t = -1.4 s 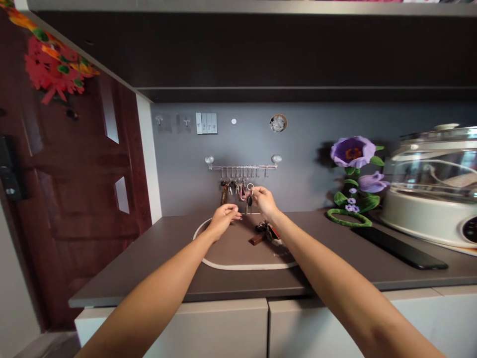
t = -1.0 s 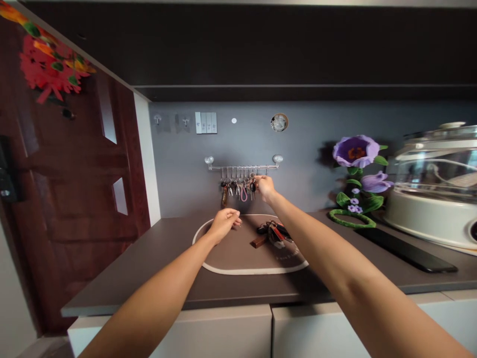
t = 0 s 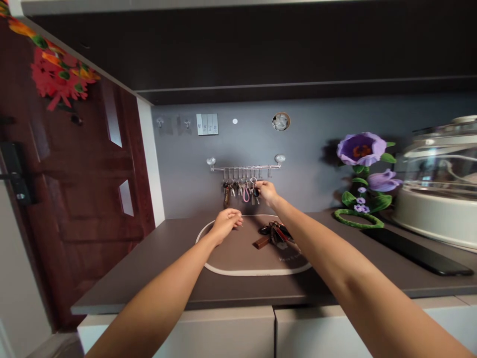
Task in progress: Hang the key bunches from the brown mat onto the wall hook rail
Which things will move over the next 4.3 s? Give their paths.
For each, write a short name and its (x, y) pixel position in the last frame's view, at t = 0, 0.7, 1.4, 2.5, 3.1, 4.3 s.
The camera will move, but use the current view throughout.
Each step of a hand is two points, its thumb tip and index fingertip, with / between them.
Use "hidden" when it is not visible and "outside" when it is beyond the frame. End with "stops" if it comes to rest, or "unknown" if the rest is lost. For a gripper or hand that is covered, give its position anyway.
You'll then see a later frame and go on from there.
key bunch with brown leather strap: (263, 237) (263, 237) (268, 234) (250, 223) (254, 222) (260, 218)
left hand: (242, 215)/(241, 215) (264, 226)/(262, 225) (265, 244)/(261, 243) (238, 207)/(242, 207) (241, 205)/(247, 203) (238, 210)/(241, 211)
right hand: (256, 185)/(255, 186) (274, 206)/(270, 204) (281, 219)/(275, 216) (274, 221)/(267, 219) (258, 227)/(256, 226) (271, 213)/(269, 216)

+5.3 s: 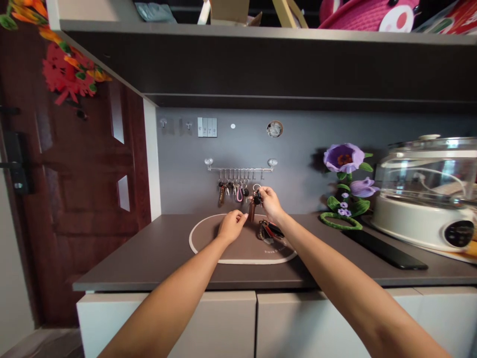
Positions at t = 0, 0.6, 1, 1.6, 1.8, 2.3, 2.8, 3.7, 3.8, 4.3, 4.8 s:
key bunch with brown leather strap: (254, 202) (250, 189) (249, 190) stops
key bunch with black car fob: (271, 232) (271, 232) (271, 232) (271, 232) (271, 232) (271, 232) (268, 232) (265, 222) (263, 222) (259, 216) (260, 216)
right hand: (260, 187)/(260, 189) (253, 179)/(252, 180) (253, 181)/(252, 181) (255, 187)/(255, 187) (256, 191)/(257, 190) (265, 212)/(264, 210) (271, 231)/(266, 226) (269, 216)/(263, 211) (267, 214)/(262, 209) (264, 211)/(259, 206) (267, 208)/(262, 204)

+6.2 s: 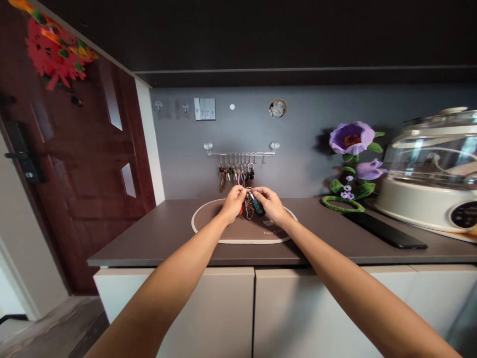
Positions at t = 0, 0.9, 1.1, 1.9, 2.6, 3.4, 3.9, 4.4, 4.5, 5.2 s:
key bunch with black car fob: (253, 203) (259, 181) (261, 176) stops
key with red tag: (266, 207) (266, 207) (266, 207) (266, 207) (266, 207) (265, 204) (262, 205) (262, 202) (262, 202) (267, 191)
left hand: (247, 189)/(247, 191) (244, 194)/(243, 189) (244, 195)/(243, 190) (243, 197)/(243, 192) (244, 199)/(243, 193) (246, 204)/(246, 199) stops
right hand: (255, 192)/(251, 191) (262, 168)/(261, 171) (264, 162)/(261, 166) (262, 161)/(259, 166) (262, 168)/(259, 168) (264, 205)/(264, 206) (261, 205)/(263, 206) (261, 202)/(261, 204) (261, 201)/(262, 202) (266, 189)/(267, 189)

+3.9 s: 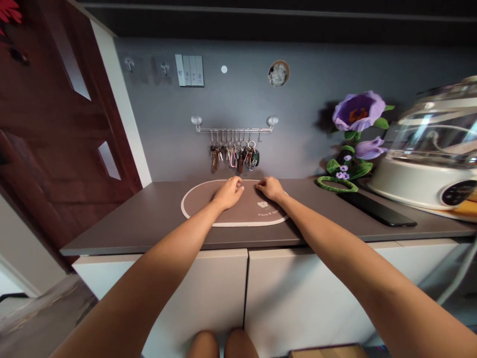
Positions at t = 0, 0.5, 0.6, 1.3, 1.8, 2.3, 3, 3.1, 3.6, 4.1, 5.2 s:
key with red tag: (259, 186) (258, 183) (258, 183) (264, 172) (268, 153) (265, 144) (262, 150) (262, 150) (262, 150) (262, 150) (253, 150)
key bunch with brown tag: (214, 157) (214, 157) (214, 157) (214, 157) (214, 157) (214, 157) (214, 157) (214, 157) (214, 157) (214, 157) (223, 149)
left hand: (242, 188)/(242, 183) (241, 188)/(242, 183) (241, 188)/(242, 183) (241, 187)/(242, 182) (241, 185)/(242, 181) (241, 185)/(242, 181) (243, 188)/(237, 172) (244, 185)/(231, 164) (233, 204)/(213, 167) (224, 188)/(210, 166) (217, 142)/(229, 146)
right hand: (256, 186)/(258, 187) (257, 183)/(256, 185) (257, 182)/(257, 183) (262, 169)/(264, 169) (269, 147)/(271, 148) (265, 137)/(266, 139) (265, 154)/(266, 150) (261, 160)/(265, 149) (254, 200)/(271, 165) (255, 187)/(261, 164) (259, 140)/(248, 144)

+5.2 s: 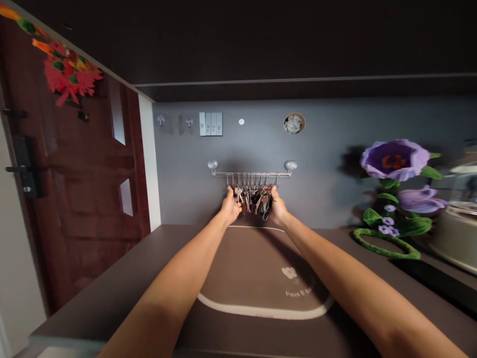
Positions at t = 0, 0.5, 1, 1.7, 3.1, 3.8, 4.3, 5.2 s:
key bunch with brown leather strap: (255, 202) (253, 195) (252, 200) (252, 250) hidden hidden hidden hidden
key bunch with black car fob: (264, 202) (263, 195) (263, 198) (280, 248) hidden (278, 248) stops
key with red tag: (269, 197) (268, 189) (269, 193) hidden (281, 236) stops
key bunch with brown tag: (236, 194) (239, 188) (237, 190) (215, 247) hidden (210, 250) stops
key bunch with pink loop: (248, 202) (247, 195) (246, 198) (230, 252) stops
silver key bunch: (244, 197) (244, 191) (243, 193) (225, 267) stops
small black-headed key: (241, 194) (242, 188) (241, 190) hidden hidden hidden hidden (219, 236)
left hand: (229, 187)/(242, 190) (239, 181)/(249, 178) (240, 180)/(248, 175) (221, 222)/(221, 229) (208, 212)/(202, 239) (202, 199)/(205, 220) (213, 221)/(213, 224) (214, 237)/(213, 240)
right hand: (275, 186)/(263, 189) (268, 180)/(257, 182) (269, 182)/(260, 183) (273, 221)/(273, 229) (265, 213)/(264, 243) (264, 201)/(257, 229) (232, 209)/(231, 217) (227, 228)/(225, 229)

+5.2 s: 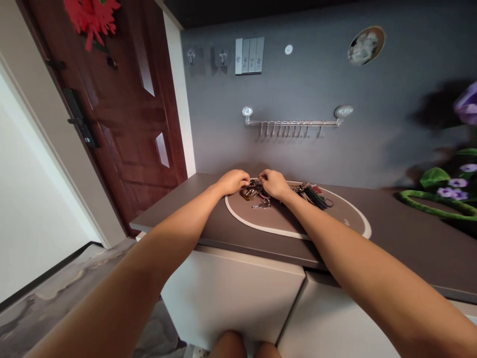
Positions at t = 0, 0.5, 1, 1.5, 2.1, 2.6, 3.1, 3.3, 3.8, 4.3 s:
small black-headed key: (253, 184) (251, 180) (250, 175) (251, 172) (258, 161) (260, 141) stops
left hand: (249, 184)/(249, 186) (246, 176)/(248, 179) (245, 168)/(248, 171) (247, 166)/(249, 169) (243, 164)/(246, 167) (248, 169)/(249, 173) (247, 169)/(248, 174) (247, 169)/(248, 175) (246, 170)/(247, 173) (248, 176)/(252, 176)
right hand: (262, 178)/(259, 179) (260, 179)/(257, 180) (257, 174)/(255, 170) (255, 171)/(252, 171) (261, 159)/(260, 162) (266, 134)/(264, 135) (265, 137)/(263, 136) (263, 139)/(262, 138) (263, 150)/(261, 147) (264, 172)/(261, 169)

